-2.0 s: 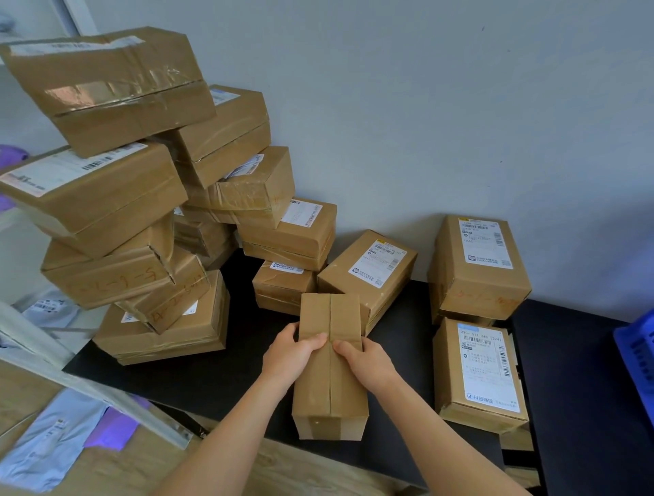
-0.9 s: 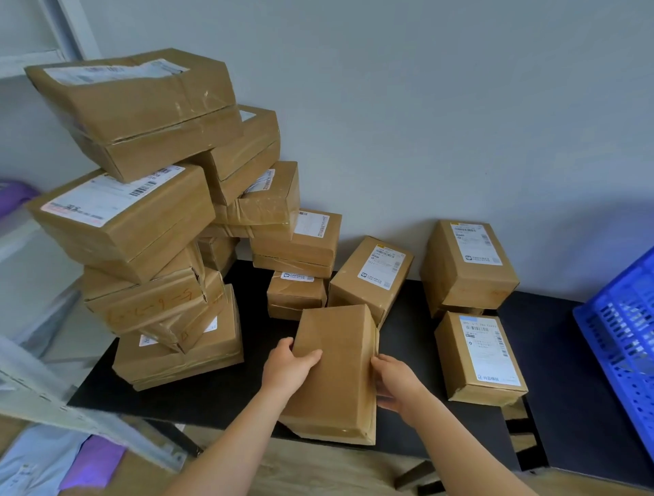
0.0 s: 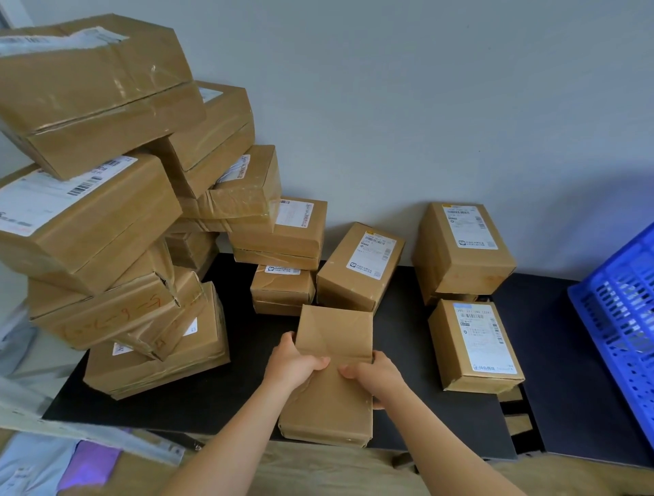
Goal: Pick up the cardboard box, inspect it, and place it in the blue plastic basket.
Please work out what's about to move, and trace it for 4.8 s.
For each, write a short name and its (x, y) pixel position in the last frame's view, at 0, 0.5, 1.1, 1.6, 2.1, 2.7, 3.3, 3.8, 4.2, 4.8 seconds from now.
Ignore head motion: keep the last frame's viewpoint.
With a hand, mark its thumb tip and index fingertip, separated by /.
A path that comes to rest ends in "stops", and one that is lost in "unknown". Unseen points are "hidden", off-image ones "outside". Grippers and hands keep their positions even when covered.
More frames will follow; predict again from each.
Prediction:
cardboard box with white label and creased faces: (329, 374) (329, 374) (331, 374) (326, 372) (324, 369) (315, 366) (332, 363) (331, 363) (331, 365) (327, 362)
left hand: (328, 359)/(295, 332) (327, 359)/(298, 345) (319, 342)/(302, 350) (319, 349)/(292, 349) (316, 348)/(285, 338) (294, 320)/(288, 323) (323, 330)/(303, 312) (320, 331)/(305, 317) (320, 332)/(307, 319) (288, 309)/(296, 313)
right hand: (338, 367)/(362, 353) (338, 367)/(360, 354) (344, 364)/(367, 352) (340, 360)/(355, 355) (338, 360)/(350, 354) (337, 333)/(345, 341) (335, 335)/(343, 336) (334, 337)/(343, 336) (332, 337)/(341, 339) (330, 330)/(344, 335)

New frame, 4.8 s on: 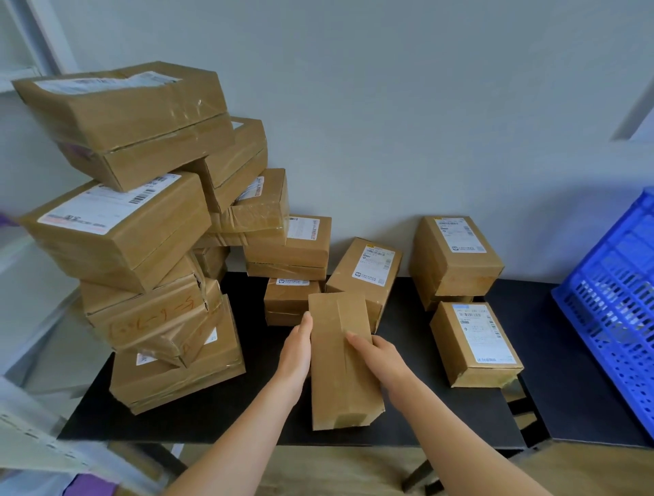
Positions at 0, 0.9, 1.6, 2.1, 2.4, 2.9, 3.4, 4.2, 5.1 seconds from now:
cardboard box with white label and creased faces: (343, 360) (337, 337) (334, 347) (337, 347) (337, 346) (337, 346) (338, 347) (345, 330) (371, 359)
left hand: (306, 310)/(311, 317) (314, 299)/(311, 309) (325, 305)/(310, 305) (331, 312)/(310, 308) (330, 313)/(313, 305) (330, 312)/(316, 307) (291, 368)/(290, 343) (341, 361)/(326, 337) (324, 293)/(323, 311)
right hand: (346, 328)/(356, 335) (356, 299)/(365, 300) (347, 311)/(354, 314) (342, 317)/(351, 320) (341, 318)/(351, 322) (341, 319)/(349, 321) (379, 347)/(372, 345) (376, 386)/(369, 340) (398, 272)/(386, 281)

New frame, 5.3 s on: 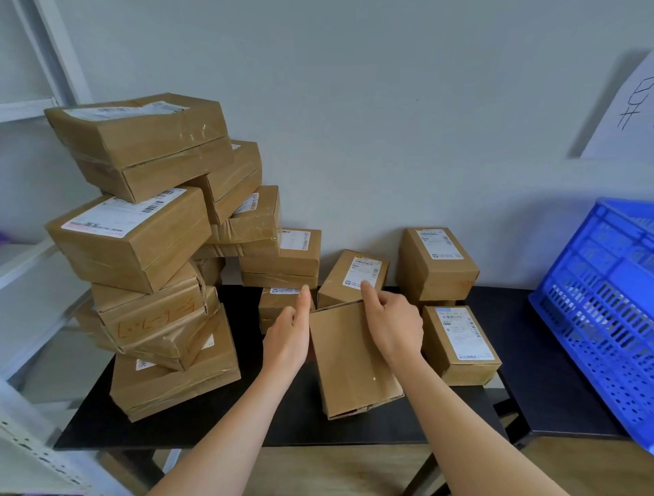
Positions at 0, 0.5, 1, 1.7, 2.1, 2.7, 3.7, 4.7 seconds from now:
cardboard box with white label and creased faces: (355, 358) (336, 347) (335, 343) (329, 347) (325, 354) (327, 357) (489, 290) outside
left hand: (303, 290)/(311, 311) (323, 312)/(304, 321) (330, 316)/(304, 288) (324, 311)/(300, 301) (294, 297)/(300, 315) (312, 308)/(311, 308) (453, 270)/(434, 271) outside
right hand: (367, 279)/(366, 312) (339, 319)/(358, 298) (343, 325)/(351, 305) (343, 318)/(351, 305) (325, 318)/(352, 297) (348, 323)/(354, 292) (495, 281)/(496, 265) outside

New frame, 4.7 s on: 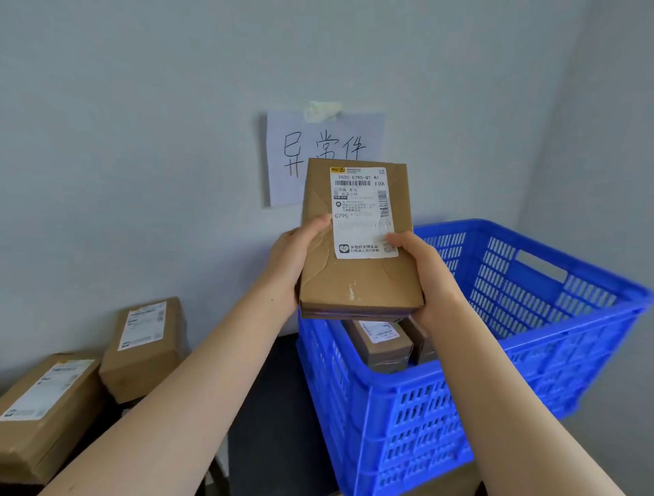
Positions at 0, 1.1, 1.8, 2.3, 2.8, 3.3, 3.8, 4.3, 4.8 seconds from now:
cardboard box with white label and creased faces: (359, 237) (502, 270) (479, 295) (487, 285) (487, 285) hidden hidden hidden hidden
left hand: (329, 219)/(339, 225) (467, 278)/(453, 263) (458, 314)/(444, 292) (438, 291)/(425, 282) (383, 249)/(379, 248) (230, 300)/(234, 306) (27, 392)/(33, 377) outside outside
right hand: (381, 240)/(374, 240) (494, 269)/(495, 266) (477, 290)/(475, 284) (462, 274)/(455, 272) (400, 248)/(389, 246) (272, 290)/(254, 290) (91, 351)/(70, 353) outside (18, 383)/(20, 364)

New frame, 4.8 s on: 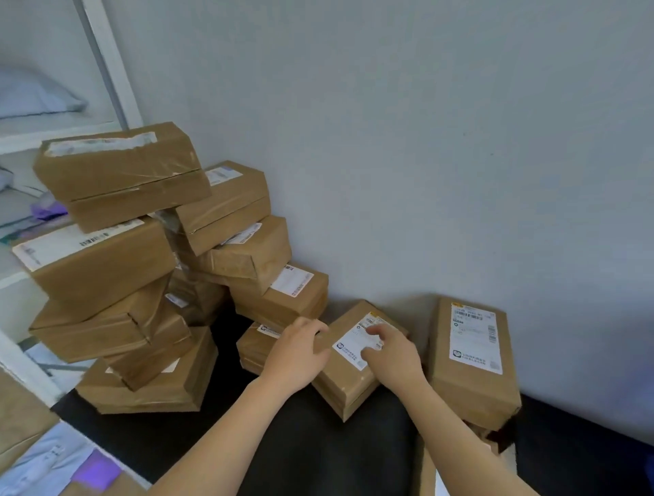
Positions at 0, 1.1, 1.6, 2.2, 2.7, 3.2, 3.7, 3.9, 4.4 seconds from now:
cardboard box with yellow-marked white label: (356, 356) (355, 406) (337, 422) (329, 426) (329, 427) (331, 426) (339, 419) (339, 414) (341, 413)
left hand: (330, 344)/(331, 324) (333, 376)/(319, 347) (324, 396)/(307, 366) (323, 409)/(308, 384) (321, 412)/(309, 387) (317, 390)/(309, 385) (305, 369)/(308, 372) (309, 369)/(306, 364) (327, 376)/(322, 349)
right hand: (366, 345)/(366, 321) (352, 403)/(377, 415) (335, 402)/(366, 405) (332, 411)/(368, 397) (332, 411)/(369, 397) (333, 413)/(364, 398) (342, 418)/(368, 404) (350, 410)/(375, 390) (365, 373)/(366, 382)

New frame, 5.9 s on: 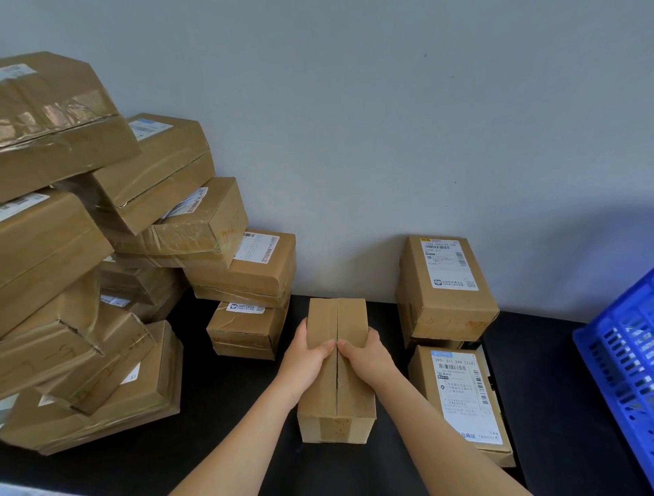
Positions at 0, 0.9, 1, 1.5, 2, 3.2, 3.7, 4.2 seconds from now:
left hand: (335, 335)/(316, 313) (289, 336)/(292, 325) (284, 339)/(289, 326) (291, 346)/(291, 333) (320, 334)/(299, 341) (344, 342)/(319, 334) stops
right hand: (337, 338)/(364, 324) (337, 334)/(352, 301) (312, 337)/(346, 304) (303, 356)/(347, 303) (341, 337)/(366, 304) (347, 347)/(377, 329) stops

